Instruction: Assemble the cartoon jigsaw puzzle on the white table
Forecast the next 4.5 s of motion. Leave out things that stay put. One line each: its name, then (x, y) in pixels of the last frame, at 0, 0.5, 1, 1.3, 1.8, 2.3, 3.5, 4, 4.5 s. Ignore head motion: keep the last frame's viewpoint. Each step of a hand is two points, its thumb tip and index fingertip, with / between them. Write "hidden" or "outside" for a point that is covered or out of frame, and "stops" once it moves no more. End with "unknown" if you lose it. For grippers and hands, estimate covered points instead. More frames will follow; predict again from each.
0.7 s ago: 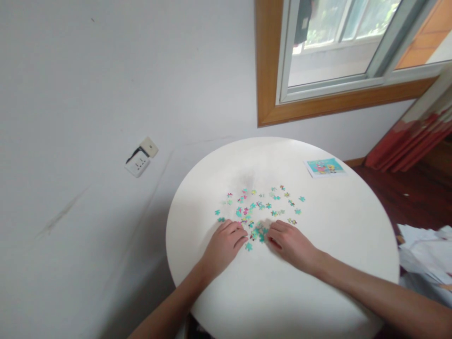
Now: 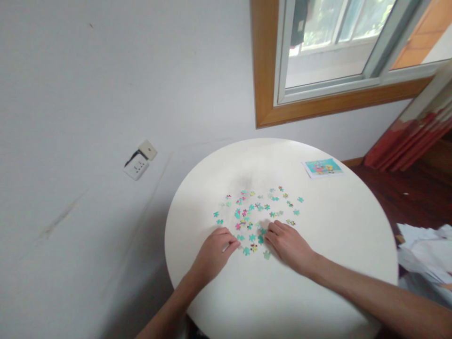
pile of loose turquoise jigsaw pieces: (254, 219) (256, 221) (261, 218) (262, 219) (256, 224) (256, 224) (257, 225) (258, 233) (259, 234)
yellow and red jigsaw piece: (254, 248) (254, 248) (254, 248) (254, 248) (254, 248) (254, 248) (254, 248) (254, 248) (255, 258)
left hand: (239, 241)/(238, 249) (245, 245)/(244, 250) (265, 257)/(270, 231) (257, 246)/(261, 223) (234, 227)/(239, 215) (236, 227)/(241, 216) (246, 201)/(245, 191) (260, 218)/(267, 206) (258, 243)/(253, 218)
right hand: (267, 238)/(268, 243) (281, 251)/(281, 261) (286, 267)/(279, 236) (286, 250)/(284, 219) (292, 202)/(290, 189) (293, 202)/(289, 190) (268, 196)/(262, 189) (270, 211)/(259, 201) (266, 232)/(261, 213)

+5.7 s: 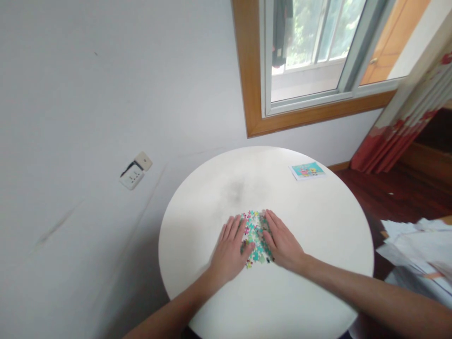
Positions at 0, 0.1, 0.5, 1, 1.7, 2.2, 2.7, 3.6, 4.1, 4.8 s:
left hand: (252, 245)/(247, 221) (246, 230)/(242, 210) (245, 193)/(243, 185) (243, 194)/(245, 186) (243, 197)/(246, 189) (244, 200)/(247, 192) (244, 200)/(248, 194) (247, 202)/(250, 198) (258, 214)/(258, 210) (257, 214)/(257, 213)
right hand: (264, 233)/(263, 213) (271, 221)/(269, 204) (260, 192)/(256, 186) (253, 192)/(250, 184) stops

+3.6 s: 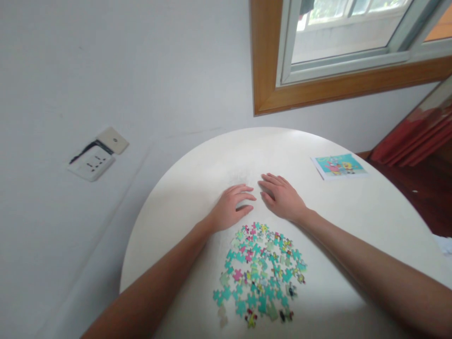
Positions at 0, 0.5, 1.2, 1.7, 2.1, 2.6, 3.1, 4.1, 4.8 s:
yellow and green jigsaw piece: (264, 229) (264, 229) (264, 229) (264, 228) (260, 212) (256, 200) (259, 192) stops
yellow jigsaw piece with dark markings: (301, 278) (301, 278) (301, 278) (301, 278) (301, 278) (301, 278) (301, 278) (302, 278) (305, 288)
left hand: (251, 208)/(256, 202) (267, 229)/(267, 223) (265, 229)/(266, 228) (265, 232)/(264, 228) (260, 212)/(258, 213) (255, 201)/(253, 201) (260, 232)/(263, 230) (302, 275)/(301, 279) (302, 278)/(302, 291)
right hand: (264, 193)/(258, 185) (264, 193)/(258, 185) (264, 192)/(258, 184) (265, 193)/(258, 185) (267, 189)/(259, 186) (257, 203)/(256, 203) (263, 191)/(259, 192) stops

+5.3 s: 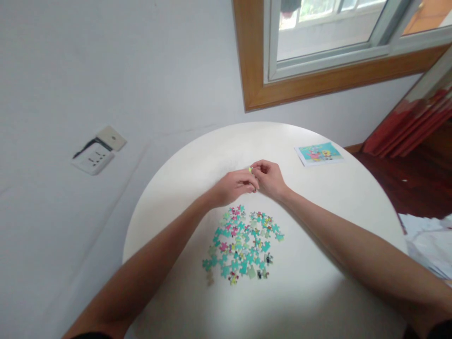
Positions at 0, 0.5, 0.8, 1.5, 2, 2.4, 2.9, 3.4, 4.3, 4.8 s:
yellow and green jigsaw piece: (250, 170) (245, 173) (243, 176) (243, 176) (243, 177) (246, 181) stops
yellow jigsaw piece with dark markings: (256, 206) (241, 175) (240, 177) (241, 177) (241, 179) (242, 184) stops
left hand: (256, 189)/(258, 193) (243, 178)/(240, 174) (243, 178)/(241, 175) (241, 176)/(242, 174) (242, 178)/(241, 176) (239, 181)/(241, 182) (243, 184)/(245, 183) (245, 186)/(248, 185) (244, 185)/(247, 181) (261, 240)/(260, 242)
right hand: (252, 171)/(251, 169) (247, 174)/(246, 175) (246, 175)/(245, 176) (247, 176)/(245, 177) (247, 177)/(245, 179) (249, 181)/(248, 184) (249, 183)/(248, 184) (250, 183)/(249, 184) (250, 183)/(249, 184) (256, 177)/(250, 178)

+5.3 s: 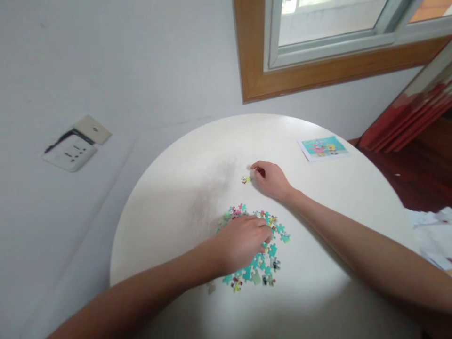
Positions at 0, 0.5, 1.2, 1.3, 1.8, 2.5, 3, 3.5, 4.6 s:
turquoise and yellow jigsaw piece: (265, 246) (266, 248) (238, 181) stops
left hand: (263, 249)/(264, 248) (262, 245)/(266, 253) (236, 179)/(238, 180) (237, 179)/(240, 180) (238, 178)/(241, 179) (233, 176)/(235, 175) (239, 181)/(240, 179) (239, 179)/(240, 178) (235, 177)/(246, 176)
right hand: (258, 173)/(250, 171) (257, 173)/(250, 170) (250, 178)/(245, 179) (249, 180)/(244, 180) (249, 181)/(243, 180) (255, 172)/(249, 172) (251, 178)/(249, 179) (259, 163)/(256, 171) (257, 173)/(253, 173)

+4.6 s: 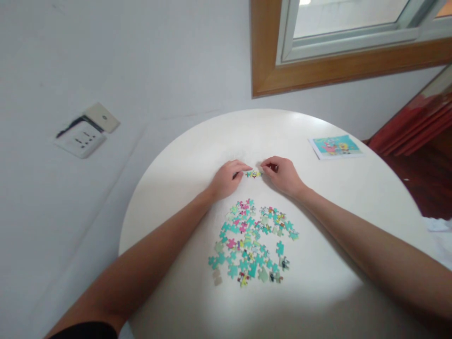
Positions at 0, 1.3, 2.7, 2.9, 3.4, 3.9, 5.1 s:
yellow and red jigsaw piece: (243, 279) hidden (256, 178) stops
left hand: (243, 172)/(254, 171) (243, 176)/(257, 177) (242, 178)/(258, 175) (241, 178)/(259, 175) (242, 179)/(259, 175) (242, 175)/(259, 172) (244, 180)/(261, 179)
right hand: (265, 168)/(261, 169) (240, 296)/(236, 304) (258, 177)/(256, 180) (260, 173)/(258, 177) (259, 180)/(256, 180) (270, 165)/(266, 167) (269, 163)/(265, 168)

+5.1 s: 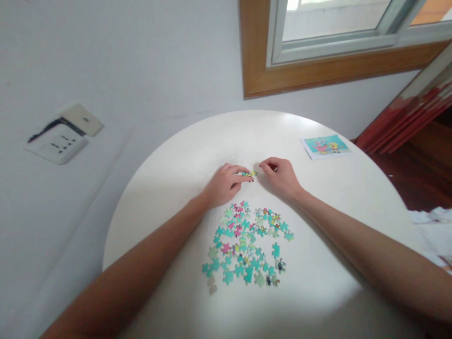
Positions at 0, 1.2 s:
right hand: (263, 164)/(259, 169) (280, 225)/(274, 231)

